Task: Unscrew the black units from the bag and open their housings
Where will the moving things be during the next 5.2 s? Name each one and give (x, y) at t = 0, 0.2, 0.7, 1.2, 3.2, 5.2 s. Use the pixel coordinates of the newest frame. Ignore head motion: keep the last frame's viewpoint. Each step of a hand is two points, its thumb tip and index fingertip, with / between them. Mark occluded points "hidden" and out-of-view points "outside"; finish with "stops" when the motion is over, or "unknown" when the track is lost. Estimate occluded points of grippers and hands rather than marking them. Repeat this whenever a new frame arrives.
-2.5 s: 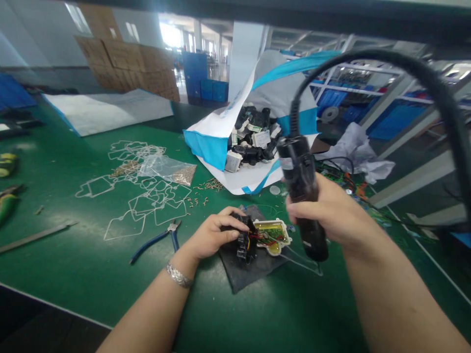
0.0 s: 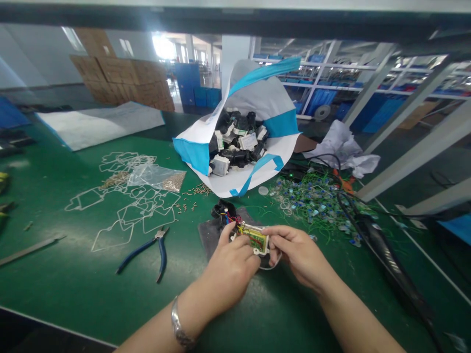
black electric screwdriver: (385, 255) (385, 255) (385, 255) (385, 255) (297, 233) (229, 220)
black unit with white wired cover: (239, 227) (240, 230) (239, 230) (237, 226) (234, 234) (238, 240)
thin white gasket: (272, 261) (273, 245) (275, 246) (258, 262) hidden hidden
left hand: (255, 263)/(258, 266) (248, 259)/(243, 263) (249, 256)/(247, 265) (235, 243)/(233, 248) (250, 270)/(233, 237) (250, 280)/(239, 250)
right hand: (270, 234)/(262, 232) (275, 242)/(267, 236) (277, 232)/(274, 237) (261, 253)/(260, 244) (303, 214)/(324, 169) (225, 232)/(237, 196)

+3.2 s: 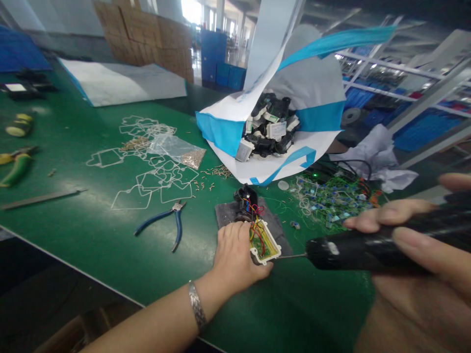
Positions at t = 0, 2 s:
black electric screwdriver: (401, 247) (322, 215)
left hand: (266, 261)/(253, 227) (266, 272)/(257, 240)
right hand: (386, 223)/(434, 175) (275, 223)/(299, 186)

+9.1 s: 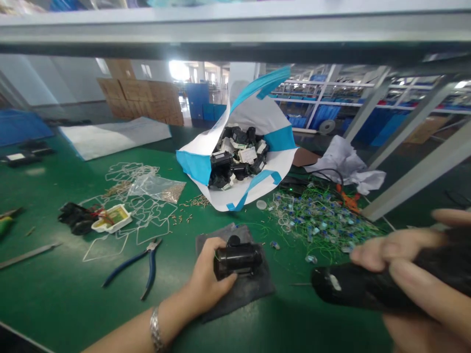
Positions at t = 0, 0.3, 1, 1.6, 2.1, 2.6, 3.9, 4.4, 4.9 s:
black electric screwdriver: hidden hidden (171, 231) (128, 236) (122, 241) hidden (135, 190) hidden hidden
black unit with white wired cover: (238, 259) (237, 260) (238, 262) (234, 260) (234, 260) (244, 269) (230, 252) (225, 250) (225, 252)
green seal wire: hidden hidden hidden (223, 262) (225, 263) (228, 290) hidden hidden hidden
left hand: (230, 271)/(226, 247) (229, 280)/(231, 242) (226, 294)/(229, 257) (223, 286)/(227, 254) (226, 290)/(228, 255) (231, 292)/(233, 264) (229, 276)/(238, 256) (231, 276)/(237, 256) (230, 279)/(237, 260)
right hand: (388, 255)/(434, 217) (292, 244)/(325, 216) (258, 233)/(277, 218) (219, 241)/(242, 211) (213, 249)/(229, 228) unknown

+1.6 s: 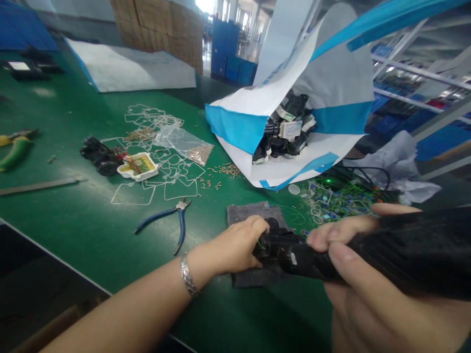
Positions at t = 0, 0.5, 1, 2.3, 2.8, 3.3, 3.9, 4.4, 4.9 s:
black unit with white wired cover: (275, 244) (277, 244) (286, 255) (277, 237) (270, 232) (270, 234) (277, 239) (299, 247) (286, 235)
green seal wire: (263, 242) (265, 244) (267, 271) hidden hidden hidden hidden hidden hidden
left hand: (260, 265)/(270, 237) (264, 270)/(270, 237) (268, 273)/(274, 247) (279, 262)/(287, 243) (282, 263)/(286, 244) (280, 266)/(285, 247) (276, 262)/(285, 243) (294, 256)/(288, 250) (284, 245)/(276, 228)
right hand: (328, 240)/(376, 210) (321, 249)/(361, 231) unknown

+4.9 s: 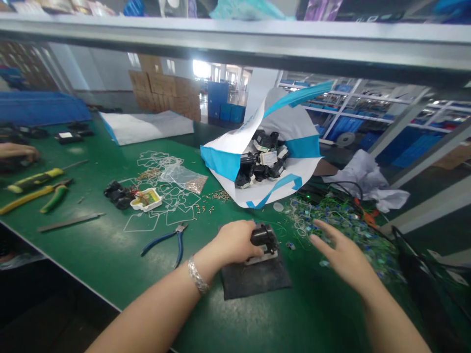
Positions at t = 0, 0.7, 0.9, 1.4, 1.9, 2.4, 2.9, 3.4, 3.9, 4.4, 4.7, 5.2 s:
black unit with white wired cover: (262, 242) (259, 234) (258, 232) (252, 226) (258, 230) (256, 229) (254, 229) (254, 229) (253, 228) stops
green seal wire: hidden hidden hidden hidden (253, 224) (254, 226) (253, 226) (254, 228) (256, 237) hidden hidden hidden
left hand: (261, 251)/(255, 237) (262, 243)/(259, 224) (258, 238)/(256, 222) (243, 219)/(242, 211) (259, 238)/(254, 220) (256, 241)/(256, 227) (259, 241)/(255, 226) (259, 241)/(255, 229) (257, 238)/(252, 226) (248, 223)/(246, 215) (245, 220)/(247, 216) (244, 215)/(247, 217)

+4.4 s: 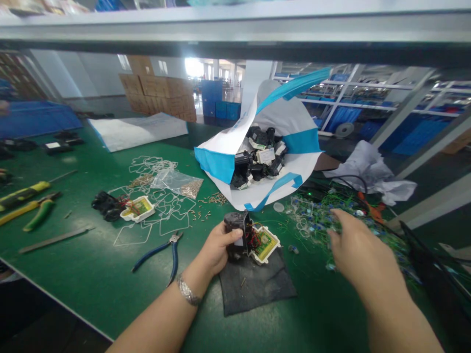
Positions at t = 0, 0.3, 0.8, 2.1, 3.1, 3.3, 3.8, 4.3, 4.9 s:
black unit with white wired cover: (249, 238) (249, 238) (247, 235) (240, 232) (238, 238) (242, 242) (253, 252) (248, 253) (244, 241)
thin white gasket: hidden hidden hidden (275, 245) (269, 228) (270, 233) (264, 242) (272, 242) (281, 243)
left hand: (244, 231)/(243, 221) (241, 229)/(244, 223) (240, 222)/(244, 223) (217, 223)/(229, 216) (206, 216)/(224, 214) (214, 215)/(230, 216) (237, 221)/(248, 224) (216, 210)/(241, 215) (218, 209)/(236, 211)
right hand: (325, 231)/(323, 219) (271, 251)/(268, 250) (256, 246)/(253, 253) (282, 233)/(283, 226) (279, 227)/(279, 233) (278, 228)/(278, 234) (269, 236)/(270, 241) unknown

